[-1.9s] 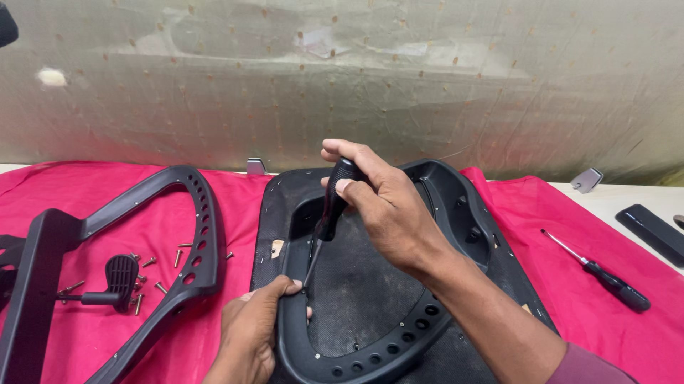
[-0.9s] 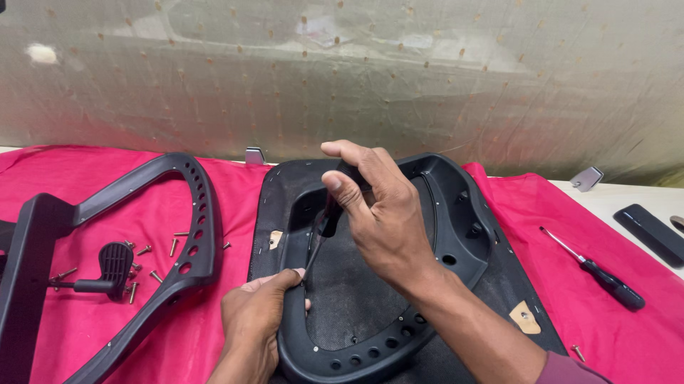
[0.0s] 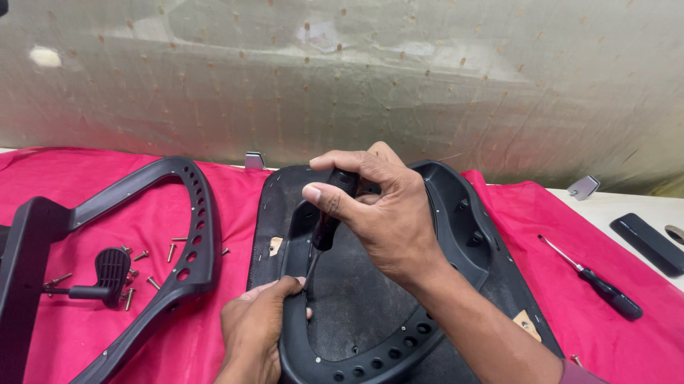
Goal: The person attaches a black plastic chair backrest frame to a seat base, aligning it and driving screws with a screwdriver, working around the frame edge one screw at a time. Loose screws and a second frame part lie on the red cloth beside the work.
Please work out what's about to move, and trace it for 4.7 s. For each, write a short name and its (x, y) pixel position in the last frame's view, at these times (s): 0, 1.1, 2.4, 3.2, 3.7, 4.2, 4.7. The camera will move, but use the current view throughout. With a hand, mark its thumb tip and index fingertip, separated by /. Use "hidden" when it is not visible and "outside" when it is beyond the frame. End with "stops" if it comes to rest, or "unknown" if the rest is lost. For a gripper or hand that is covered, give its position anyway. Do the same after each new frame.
screwdriver with thick black grip: (328, 222) (323, 225) (332, 233) (320, 226) (347, 228) (389, 244) (392, 292)
left hand: (300, 282)/(299, 285) (298, 284)/(300, 288) (289, 307)/(295, 299) (290, 302)/(295, 298) (292, 288)/(289, 285) (306, 298)/(270, 244) (302, 286)/(288, 225)
right hand: (313, 195)/(314, 166) (303, 196)/(308, 170) (326, 183)/(321, 166) (316, 212)/(300, 151) (351, 200)/(356, 172) (404, 187)/(401, 188) (372, 242)/(378, 244)

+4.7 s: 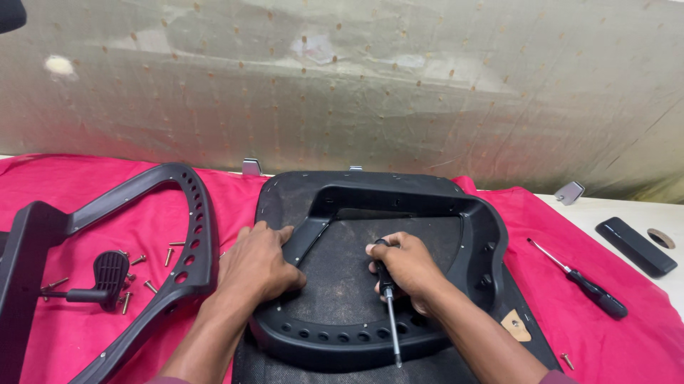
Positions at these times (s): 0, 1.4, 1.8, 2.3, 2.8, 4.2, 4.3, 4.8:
black plastic loop frame with holes: (379, 269) (389, 258) (392, 260) (392, 260) (396, 263) (390, 264) stops
screwdriver with thick black grip: (388, 293) (401, 273) (401, 273) (401, 273) (401, 273) (318, 221) (315, 218) (310, 216)
left hand: (300, 287)/(286, 227) (266, 281)/(264, 287) (270, 281)/(267, 287) (268, 273)/(272, 296) (270, 269)/(273, 296) (264, 286)/(263, 288) (265, 290)/(267, 290) (260, 283)/(260, 289)
right hand: (369, 245)/(375, 246) (308, 295)/(302, 295) (294, 296)/(293, 305) (283, 285)/(279, 288) (289, 291)/(287, 297) (309, 204)/(352, 138) (307, 202)/(350, 139) (301, 203)/(339, 138)

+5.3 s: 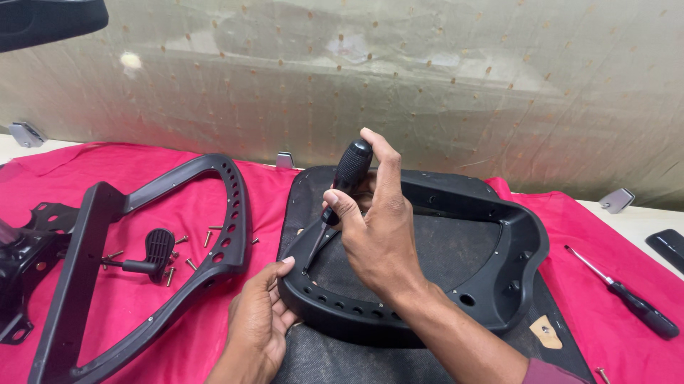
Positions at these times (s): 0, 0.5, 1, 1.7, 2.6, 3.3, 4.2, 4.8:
screwdriver with thick black grip: (336, 204) (323, 206) (322, 206) (324, 209) (328, 207) (327, 207) (323, 209) (317, 211)
right hand: (331, 192)/(367, 132) (311, 204)/(325, 128) (315, 207)/(319, 131) (318, 211)/(329, 135) (326, 208)/(330, 132) (324, 198)/(335, 130) (314, 179)/(319, 135) (315, 171)/(313, 137)

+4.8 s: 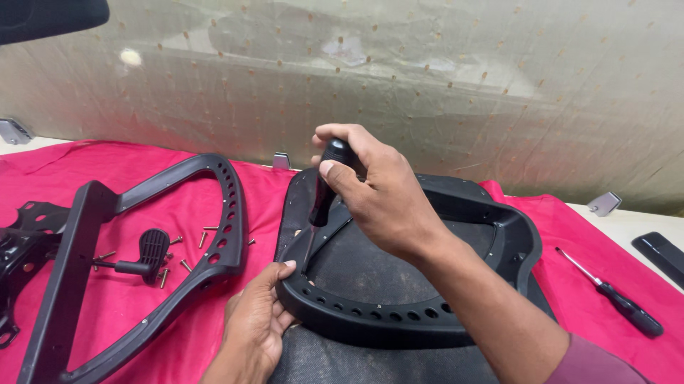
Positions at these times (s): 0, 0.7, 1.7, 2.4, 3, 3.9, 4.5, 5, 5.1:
screwdriver with thick black grip: (322, 206) (321, 208) (311, 212) (312, 208) (321, 204) (318, 205) (316, 205) (360, 202) (377, 198)
left hand: (289, 266)/(291, 272) (289, 268)/(289, 275) (290, 265)/(290, 272) (293, 262)/(296, 272) (291, 262)/(294, 272) (289, 263)/(293, 274) (290, 263)/(294, 273) (288, 261)/(290, 271) (294, 268)/(293, 286)
right hand: (319, 166)/(316, 132) (310, 181)/(312, 148) (297, 190)/(294, 144) (289, 178)/(285, 143) (310, 166)/(304, 132) (305, 173)/(311, 137) (311, 187)/(309, 132) (371, 175)/(389, 136) (397, 173)/(415, 146)

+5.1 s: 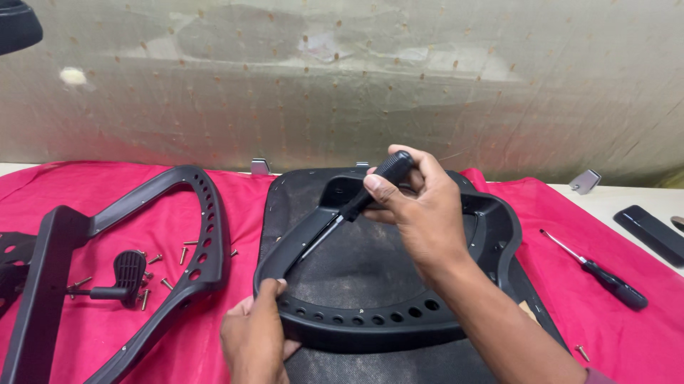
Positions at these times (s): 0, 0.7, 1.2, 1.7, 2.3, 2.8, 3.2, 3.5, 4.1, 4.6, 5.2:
black plastic loop frame with holes: (390, 263) (391, 260) (389, 260) (392, 256) (386, 273) (385, 277) (381, 276) (373, 274) (371, 257) (368, 257) (366, 251)
screwdriver with thick black grip: (354, 208) (379, 241) (368, 231) (368, 231) (368, 231) (368, 231) (370, 234) (367, 240) (405, 226) (439, 210) (443, 214)
left hand: (280, 284)/(281, 302) (301, 288)/(269, 283) (352, 298)/(340, 302) (391, 297)/(375, 308) (394, 318)/(377, 323) (406, 321)/(391, 329) (409, 324)/(392, 330) (406, 316)/(393, 326) (418, 278)/(407, 298) (412, 291)/(410, 291) (410, 276)/(413, 292)
right hand: (372, 181)/(388, 151) (400, 223)/(414, 225) (406, 237)/(409, 256) (387, 266)/(395, 287) (376, 290)/(408, 312) (391, 259)/(397, 247) (382, 247)/(369, 221) (388, 249)/(372, 230) (405, 224)/(416, 212) (440, 180)/(461, 158) (445, 193)/(456, 165)

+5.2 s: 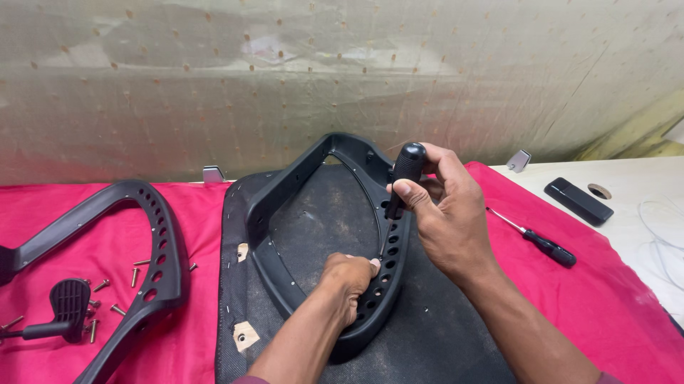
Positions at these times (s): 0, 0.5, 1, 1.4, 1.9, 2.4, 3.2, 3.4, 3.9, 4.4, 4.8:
screwdriver with thick black grip: (398, 201) (394, 199) (384, 197) (375, 198) (376, 202) (374, 202) (374, 202) (377, 206) (375, 205) (372, 206) (377, 205)
left hand: (372, 265)/(376, 280) (373, 263)/(375, 278) (370, 266)/(369, 280) (379, 274)/(379, 275) stops
right hand: (399, 180)/(406, 153) (397, 181)/(402, 152) (378, 181)/(386, 134) (355, 182)/(363, 135) (353, 178)/(354, 151) (356, 182)/(355, 150) (367, 172)/(358, 143) (363, 179)/(361, 152) (358, 181)/(356, 148) (356, 179)/(351, 152) (377, 173)/(358, 144)

